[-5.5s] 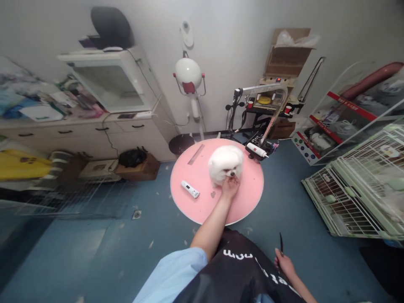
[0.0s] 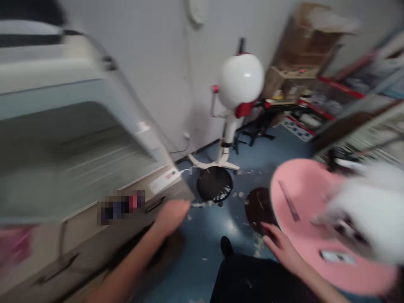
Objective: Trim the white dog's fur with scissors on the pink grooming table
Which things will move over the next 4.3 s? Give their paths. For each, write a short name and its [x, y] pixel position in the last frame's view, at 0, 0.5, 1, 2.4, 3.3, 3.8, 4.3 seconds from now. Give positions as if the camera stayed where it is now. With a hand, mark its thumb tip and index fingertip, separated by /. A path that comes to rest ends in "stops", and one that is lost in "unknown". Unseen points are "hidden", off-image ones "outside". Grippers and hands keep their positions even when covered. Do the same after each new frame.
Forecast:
silver grooming scissors: hidden [315, 284] outside [366, 212] [382, 205] [378, 200] [378, 197]
fluffy white dog: [369, 215] [369, 215] [396, 213] outside outside outside outside
left hand: [184, 208]/[188, 210] [256, 230]/[252, 231] [348, 236]/[348, 234] [373, 203]/[378, 202] [379, 195]/[388, 193] [381, 193]/[385, 192] [379, 194]/[382, 191]
right hand: [260, 238]/[257, 231] outside outside [366, 225]/[363, 216] [384, 216]/[376, 207] [382, 213]/[374, 203] [383, 212]/[375, 202]

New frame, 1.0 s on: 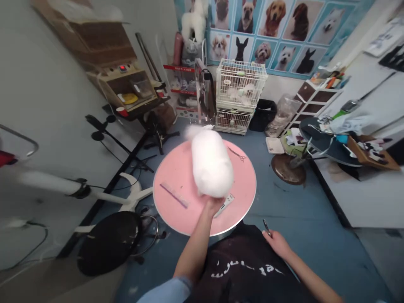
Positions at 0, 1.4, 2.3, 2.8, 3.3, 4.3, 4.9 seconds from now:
silver grooming scissors: [268, 229] [219, 164] [221, 152] [218, 151] [217, 149] [242, 173] [209, 138]
fluffy white dog: [211, 162] [211, 147] [210, 142] [208, 142] [208, 143] hidden [201, 150]
left hand: [219, 191]/[218, 189] [205, 162]/[205, 159] [203, 153]/[204, 149] stops
right hand: [263, 231]/[268, 241] [221, 174]/[219, 168] [224, 160]/[220, 156] [223, 159]/[219, 154] [223, 157]/[218, 153] [241, 178]/[239, 175] [220, 128]/[222, 130]

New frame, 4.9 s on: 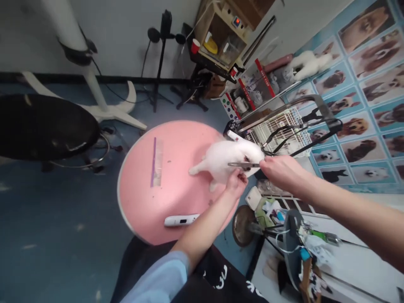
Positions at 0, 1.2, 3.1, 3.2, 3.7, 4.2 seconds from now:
silver grooming scissors: [249, 165] [248, 148] [228, 149] [237, 164] [222, 247] outside
right hand: [271, 172]/[268, 174] [263, 155]/[264, 151] [246, 157]/[244, 154] [250, 178]/[250, 170] [230, 266]/[229, 254] outside

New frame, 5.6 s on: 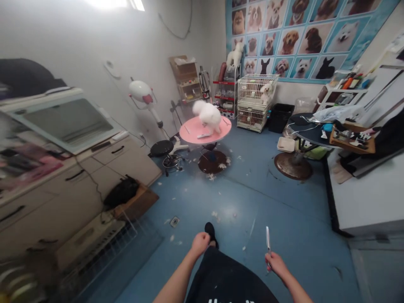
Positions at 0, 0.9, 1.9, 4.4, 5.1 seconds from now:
silver grooming scissors: [268, 246] [274, 271] [282, 269] [235, 127] [223, 114]
left hand: [208, 239]/[209, 241] [277, 292]/[269, 289] [281, 276]/[273, 289] [216, 122]/[216, 122] [212, 124]/[211, 124]
right hand: [262, 253]/[267, 260] [266, 272]/[265, 280] unknown

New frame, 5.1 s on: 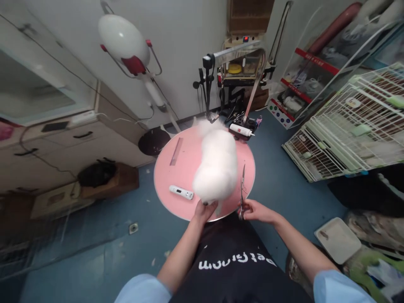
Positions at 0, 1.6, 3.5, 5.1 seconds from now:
silver grooming scissors: [242, 195] [230, 185] [238, 173] hidden
fluffy white dog: [216, 164] [133, 181] [202, 150] [349, 163]
left hand: [209, 194]/[209, 190] [195, 185]/[201, 178] [210, 186]/[211, 183] [226, 164]/[224, 163]
right hand: [242, 219]/[239, 209] [241, 199]/[237, 195] [247, 184]/[242, 182] unknown

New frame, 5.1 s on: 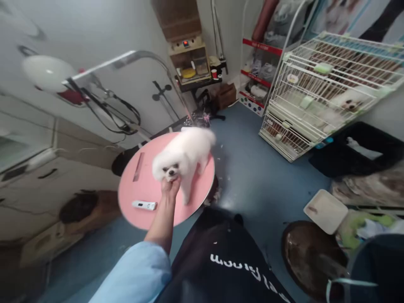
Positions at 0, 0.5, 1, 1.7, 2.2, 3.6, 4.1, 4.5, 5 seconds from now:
silver grooming scissors: hidden [239, 187] [182, 180] [179, 173] [181, 175] [160, 170] [157, 169] [155, 169] [166, 160]
fluffy white dog: [184, 154] [169, 181] [174, 181] [176, 172] [180, 170] [174, 170] stops
left hand: [170, 170]/[166, 171] [169, 205]/[165, 195] [165, 209]/[168, 202] [173, 207]/[175, 202] [176, 208]/[176, 207] [181, 203]/[176, 203] [177, 204]/[172, 199] unknown

